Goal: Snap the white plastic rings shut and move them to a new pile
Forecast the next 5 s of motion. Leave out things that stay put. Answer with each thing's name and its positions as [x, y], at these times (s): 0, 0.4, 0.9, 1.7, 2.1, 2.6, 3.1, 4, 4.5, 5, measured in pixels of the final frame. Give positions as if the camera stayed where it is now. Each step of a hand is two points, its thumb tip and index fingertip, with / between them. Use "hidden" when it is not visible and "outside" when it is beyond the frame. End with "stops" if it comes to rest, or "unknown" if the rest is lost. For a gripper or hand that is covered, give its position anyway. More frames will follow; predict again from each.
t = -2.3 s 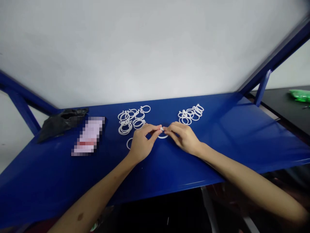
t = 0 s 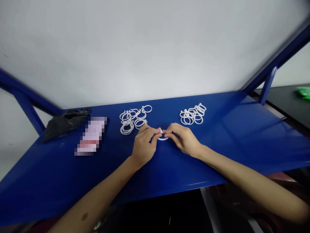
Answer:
white plastic ring: [163, 135] [177, 119] hidden hidden hidden hidden hidden hidden hidden hidden
white plastic ring: hidden hidden [146, 126] [161, 130] [161, 131] [162, 133] [169, 132] [179, 109] stops
white plastic ring: hidden hidden hidden [163, 141] [161, 140] [162, 141] [167, 139] [154, 129] [163, 133] [164, 131]
left hand: [159, 132]/[162, 133] [156, 129]/[157, 121] [148, 128]/[147, 130] [158, 128]/[159, 128] [158, 129]/[159, 128] [159, 131]/[161, 131] [163, 134]/[165, 134] [155, 125]/[155, 128] [157, 126]/[164, 128] [159, 128]/[162, 130]
right hand: [167, 134]/[166, 137] [178, 115]/[175, 117] [196, 105]/[196, 101] [166, 131]/[164, 127] [165, 132]/[166, 134] [166, 132]/[164, 135] [170, 126]/[169, 128] [186, 109]/[184, 105] [169, 131]/[167, 129] [168, 129]/[164, 127]

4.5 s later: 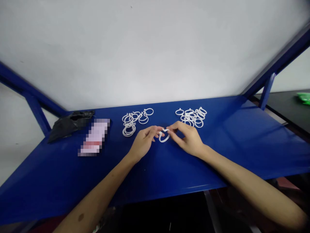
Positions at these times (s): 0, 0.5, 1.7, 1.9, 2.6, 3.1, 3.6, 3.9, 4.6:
white plastic ring: [143, 119] [143, 119] [149, 123] [154, 123] [165, 129] [164, 133] [163, 136] [171, 131] hidden
left hand: [158, 129]/[165, 131] [160, 131]/[163, 132] [148, 126]/[149, 127] [153, 127]/[153, 128] [160, 132]/[160, 128] [160, 131]/[161, 130] [159, 133]/[162, 134] [161, 133]/[164, 129] [161, 136]/[162, 135]
right hand: [170, 133]/[168, 132] [169, 132]/[165, 130] [198, 110]/[198, 107] [196, 108]/[197, 106] [170, 130]/[169, 126] [168, 133]/[166, 133] [168, 136]/[165, 138] [173, 126]/[169, 128] [197, 107]/[196, 105]

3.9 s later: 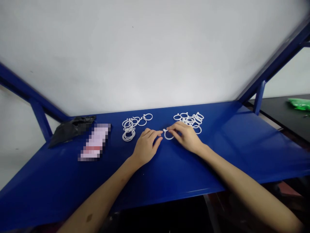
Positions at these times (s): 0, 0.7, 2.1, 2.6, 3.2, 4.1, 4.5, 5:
white plastic ring: [148, 116] [148, 116] [168, 133] [164, 137] hidden hidden hidden hidden
white plastic ring: [142, 122] [142, 122] [142, 122] [142, 122] [144, 123] [160, 130] [162, 134] [165, 139]
left hand: [160, 137]/[162, 133] [159, 140]/[161, 139] [162, 135]/[161, 128] [160, 135]/[163, 133] [152, 128]/[149, 124] [163, 136]/[163, 138] [165, 137]/[163, 136] [162, 136]/[164, 137]
right hand: [171, 130]/[167, 132] [194, 112]/[193, 110] [170, 131]/[170, 130] [166, 139]/[166, 143] [181, 119]/[180, 121] [165, 135]/[164, 138] [167, 133]/[166, 134] [166, 137]/[166, 140]

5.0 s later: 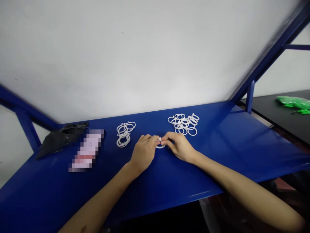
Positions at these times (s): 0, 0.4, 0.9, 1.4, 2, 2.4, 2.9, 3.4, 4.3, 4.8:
white plastic ring: hidden hidden hidden [135, 127] [158, 133] [158, 140] [159, 141] hidden hidden hidden
white plastic ring: hidden hidden hidden hidden [131, 124] [131, 124] [131, 124] [135, 128] [157, 137] [158, 140]
left hand: [158, 140]/[160, 141] [159, 141]/[160, 141] [133, 131]/[133, 128] [136, 130]/[136, 131] [157, 140]/[159, 139] [156, 138]/[158, 137] [158, 141]/[158, 137] [136, 131]/[136, 130] [154, 134]/[155, 132] [155, 137]/[157, 137]
right hand: [162, 141]/[162, 144] [162, 140]/[162, 143] [180, 120]/[179, 120] [177, 118]/[176, 119] [163, 135]/[161, 136] [162, 139]/[157, 139] [162, 141]/[156, 139] [176, 122]/[174, 120] [162, 137]/[159, 133] [163, 139]/[157, 137]

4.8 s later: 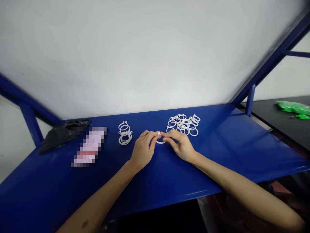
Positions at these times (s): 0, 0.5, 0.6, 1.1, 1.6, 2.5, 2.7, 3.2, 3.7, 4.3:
white plastic ring: hidden hidden hidden hidden hidden [134, 128] [146, 129] [158, 134] [161, 134] [170, 124]
white plastic ring: hidden hidden hidden hidden hidden hidden [149, 135] [159, 139] [156, 134] [139, 135]
left hand: [157, 136]/[159, 136] [138, 132]/[140, 125] [127, 133]/[128, 127] [121, 131]/[122, 130] [121, 129]/[122, 125] [129, 125]/[127, 124] [140, 126]/[140, 125] [159, 139]/[156, 132] [158, 139]/[157, 129] [132, 138]/[142, 130]
right hand: [165, 138]/[159, 135] [173, 123]/[169, 123] [176, 121]/[173, 120] [177, 121]/[175, 117] [171, 127]/[167, 124] [167, 131]/[162, 128] [164, 134]/[160, 131] [163, 135]/[163, 136] [163, 135]/[165, 137] [170, 126]/[172, 128]

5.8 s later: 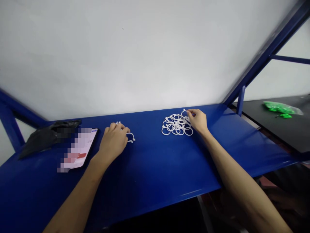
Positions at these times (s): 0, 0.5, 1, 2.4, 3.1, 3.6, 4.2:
white plastic ring: [130, 137] [138, 137] [151, 137] [188, 118] hidden hidden hidden
white plastic ring: hidden hidden [120, 136] [125, 139] [145, 136] [155, 137] [153, 142]
left hand: [126, 135]/[129, 133] [136, 133]/[135, 135] [146, 137]/[148, 132] [125, 133]/[127, 131] [138, 132]/[141, 128] [151, 135]/[152, 130] [147, 139]/[150, 127]
right hand: [188, 112]/[186, 112] [182, 114]/[183, 109] [155, 141]/[155, 139] [190, 113]/[188, 113] [161, 132]/[159, 126] [157, 136]/[158, 137] [157, 144]/[152, 145]

